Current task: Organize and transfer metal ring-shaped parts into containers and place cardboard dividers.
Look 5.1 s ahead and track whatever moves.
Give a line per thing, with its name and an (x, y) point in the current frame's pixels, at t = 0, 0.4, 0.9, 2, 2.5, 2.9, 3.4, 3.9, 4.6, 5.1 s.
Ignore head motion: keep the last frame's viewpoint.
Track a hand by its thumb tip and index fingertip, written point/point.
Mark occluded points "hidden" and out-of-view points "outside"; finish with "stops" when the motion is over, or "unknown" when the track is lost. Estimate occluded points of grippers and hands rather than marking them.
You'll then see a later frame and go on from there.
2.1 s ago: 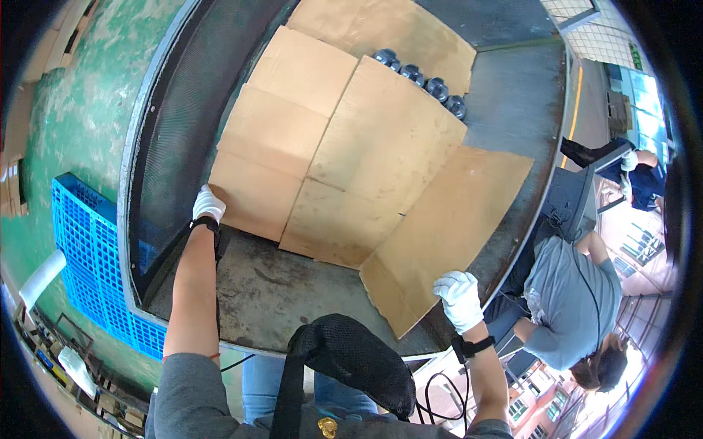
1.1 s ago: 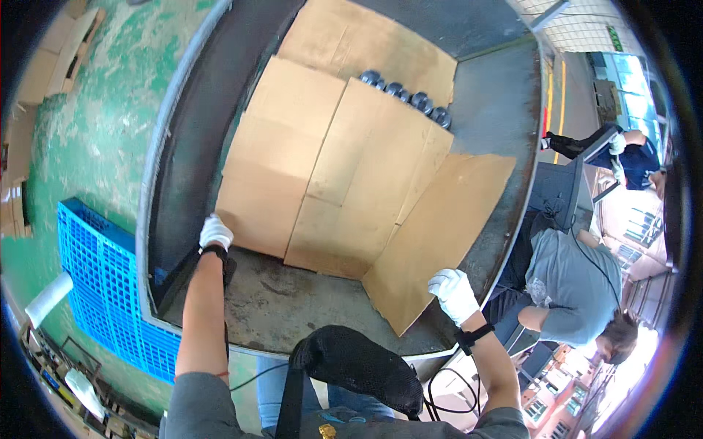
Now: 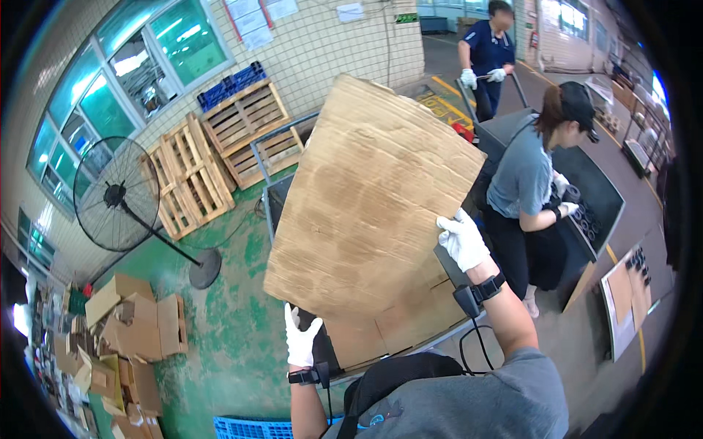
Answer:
stained brown cardboard sheet: (368, 198) (418, 260) (536, 358) (613, 310) (615, 291) (607, 274) (591, 267) stops
left hand: (320, 321)/(287, 304) (316, 330)/(299, 307) (458, 369)/(463, 329) (600, 314)/(594, 311) (610, 287)/(605, 285) (601, 282)/(597, 284) (599, 280)/(596, 272) (645, 286)/(647, 266) (644, 289)/(637, 279) (603, 283)/(596, 278)
right hand: (440, 220)/(442, 206) (494, 294)/(502, 276) (561, 380)/(567, 372) (632, 356)/(628, 349) (639, 333)/(636, 325) (654, 309)/(650, 303) (656, 301)/(652, 299) (655, 299)/(651, 291) (650, 287)/(646, 293) (645, 307)/(640, 310)

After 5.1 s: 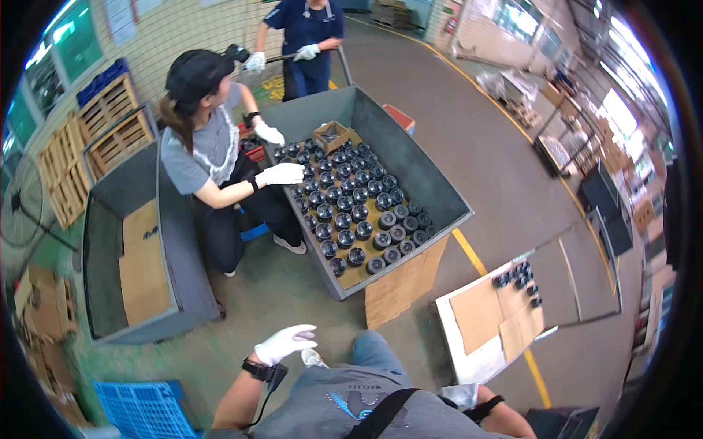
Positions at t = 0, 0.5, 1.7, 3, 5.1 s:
pair of dark metal pistons: hidden hidden (338, 258) (201, 302) (138, 311)
pair of dark metal pistons: hidden hidden hidden (341, 246) (162, 293)
left hand: (310, 343)/(313, 329) (316, 270)/(317, 259) (337, 261)/(338, 263) (208, 290)/(202, 295) (137, 307)/(137, 311)
right hand: (440, 395)/(431, 394) (379, 273)/(382, 275) (331, 301)/(335, 298) (329, 246)/(335, 244) (158, 291)/(164, 288)

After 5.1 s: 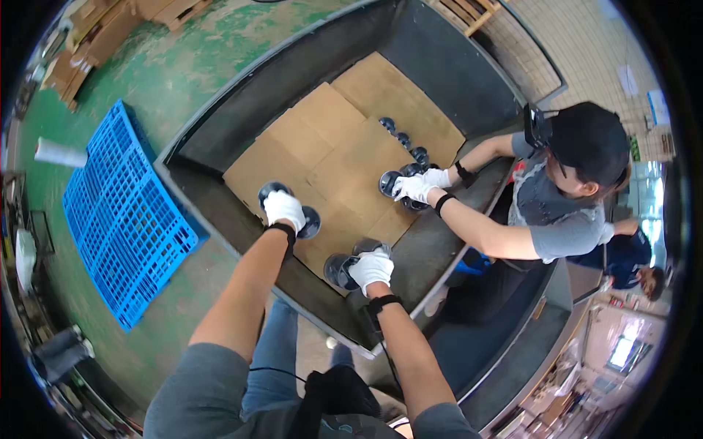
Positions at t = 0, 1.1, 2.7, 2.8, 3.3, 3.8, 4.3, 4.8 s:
pair of dark metal pistons: (290, 211) (293, 244) hidden hidden hidden hidden hidden hidden
pair of dark metal pistons: (355, 264) (332, 281) hidden hidden hidden hidden hidden hidden
pair of dark metal pistons: hidden hidden (423, 310) (412, 305) (386, 305) (389, 314) (422, 321) (430, 315)
pair of dark metal pistons: hidden hidden (446, 375) (446, 375) (446, 375) (441, 370) (440, 355) (447, 350)
left hand: (296, 210)/(287, 205) (301, 255)/(287, 243) (478, 352)/(476, 351) (462, 344)/(464, 338) (450, 333)/(446, 329) (461, 346)/(462, 340) (501, 359)/(500, 354) (512, 359)/(512, 356)
right hand: (355, 259)/(362, 260) (326, 275)/(332, 283) (462, 396)/(458, 392) (464, 389)/(461, 386) (457, 381)/(455, 379) (453, 373)/(451, 371) (448, 358)/(447, 358) (459, 351)/(454, 348)

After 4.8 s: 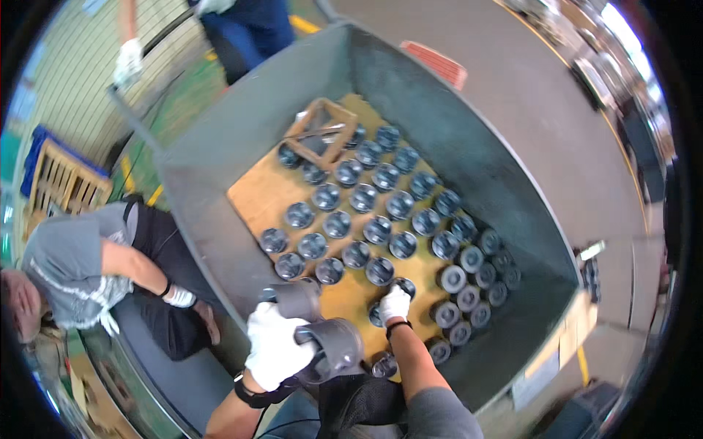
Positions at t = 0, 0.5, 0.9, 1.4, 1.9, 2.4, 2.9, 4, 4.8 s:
pair of dark metal pistons: hidden (207, 419) (207, 419) (207, 419) (207, 419) (207, 419) (207, 419) (235, 409) outside
pair of dark metal pistons: (313, 326) outside outside outside (181, 415) (200, 416) (200, 420) (185, 417) (185, 417)
pair of dark metal pistons: (391, 301) (437, 379) outside outside outside (191, 405) (224, 390) (205, 396) (205, 396)
left hand: (306, 338)/(309, 328) outside outside outside (183, 415)/(180, 414) (202, 417)/(200, 418) (204, 421)/(203, 423) outside outside
right hand: (394, 289)/(390, 290) (428, 378)/(439, 373) outside outside outside (196, 402)/(197, 397) (230, 387)/(236, 386) (252, 403)/(256, 402) outside

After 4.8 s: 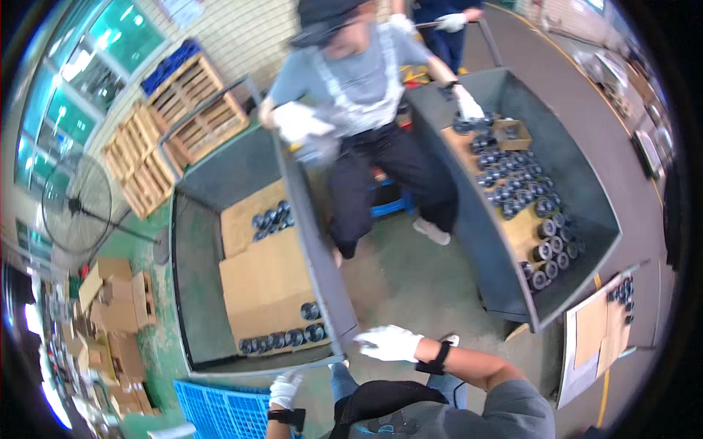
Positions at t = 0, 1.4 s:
left hand: (300, 379)/(293, 374) (456, 230)/(455, 230)
right hand: (363, 352)/(356, 339) (501, 214)/(505, 211)

